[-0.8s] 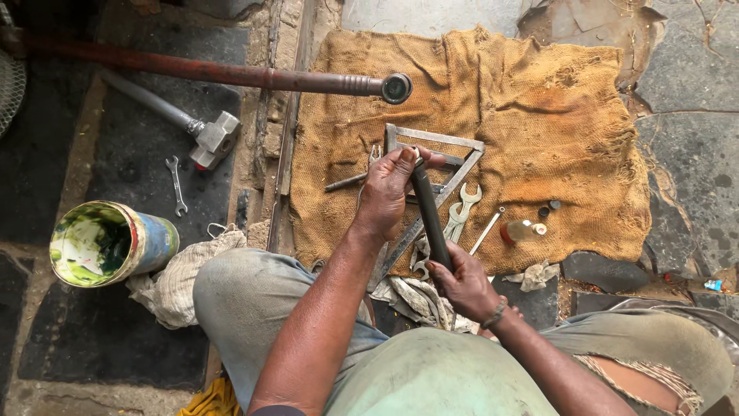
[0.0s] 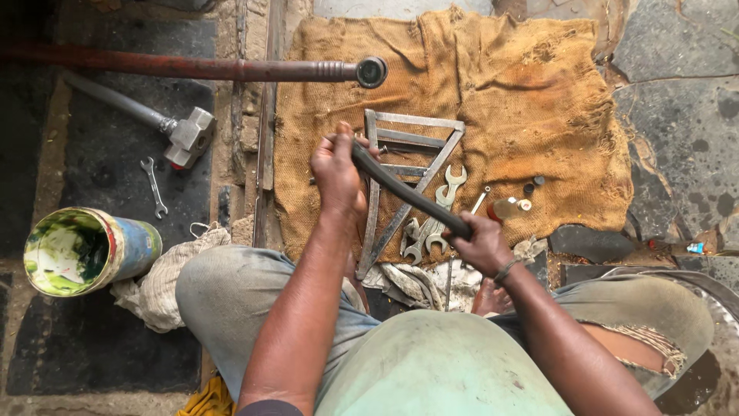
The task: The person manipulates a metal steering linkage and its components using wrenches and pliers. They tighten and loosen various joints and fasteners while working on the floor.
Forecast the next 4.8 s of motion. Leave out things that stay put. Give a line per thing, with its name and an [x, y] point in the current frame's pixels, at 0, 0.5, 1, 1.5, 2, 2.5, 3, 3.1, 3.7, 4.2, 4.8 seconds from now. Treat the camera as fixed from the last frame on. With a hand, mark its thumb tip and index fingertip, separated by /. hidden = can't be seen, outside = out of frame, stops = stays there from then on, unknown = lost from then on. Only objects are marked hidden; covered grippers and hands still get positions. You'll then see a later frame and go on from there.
black rubber hose with metal fittings: [410, 195] [425, 186] [429, 187] [423, 193] [430, 212] [439, 188] [421, 198] [425, 204] [386, 229] [357, 211] [345, 215]
left hand: [341, 128]/[353, 134] [348, 127]/[362, 124] [340, 122]/[358, 124] [346, 121]/[370, 126] [356, 141]/[370, 144] [332, 91]/[360, 95] [290, 114]/[328, 104] [291, 116]/[332, 106] [366, 184]/[375, 179] [369, 215]/[370, 197] [348, 215]/[354, 201]
right hand: [446, 235]/[452, 235] [464, 222]/[474, 227] [473, 220]/[487, 224] [465, 246]/[468, 247] [469, 254]/[480, 258] [485, 243]/[484, 247] [483, 249]/[478, 252] [488, 253]/[481, 257] [425, 197]/[414, 198] [355, 180]/[356, 175] [360, 178]/[367, 184]

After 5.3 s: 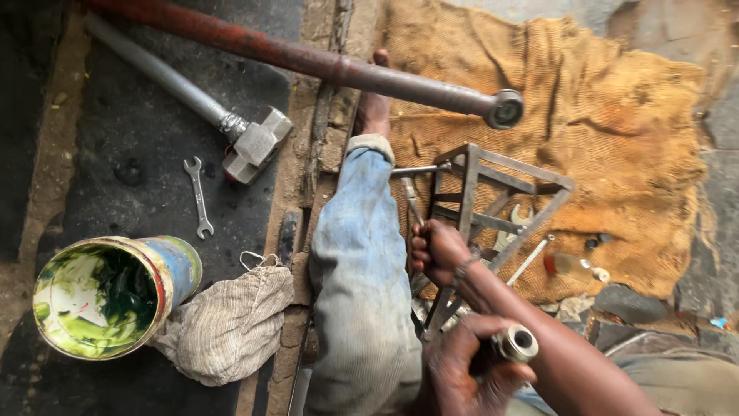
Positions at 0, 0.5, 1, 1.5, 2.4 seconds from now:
black rubber hose with metal fittings: [497, 352] outside outside outside outside
metal pliers: [415, 213] [632, 334] outside outside outside
left hand: [526, 373]/[511, 334] [518, 373]/[514, 346] outside [572, 359]/[566, 318] [546, 361]/[523, 330]
right hand: [420, 227]/[418, 233] [602, 350]/[595, 370] outside outside/[574, 402] outside/[544, 401]

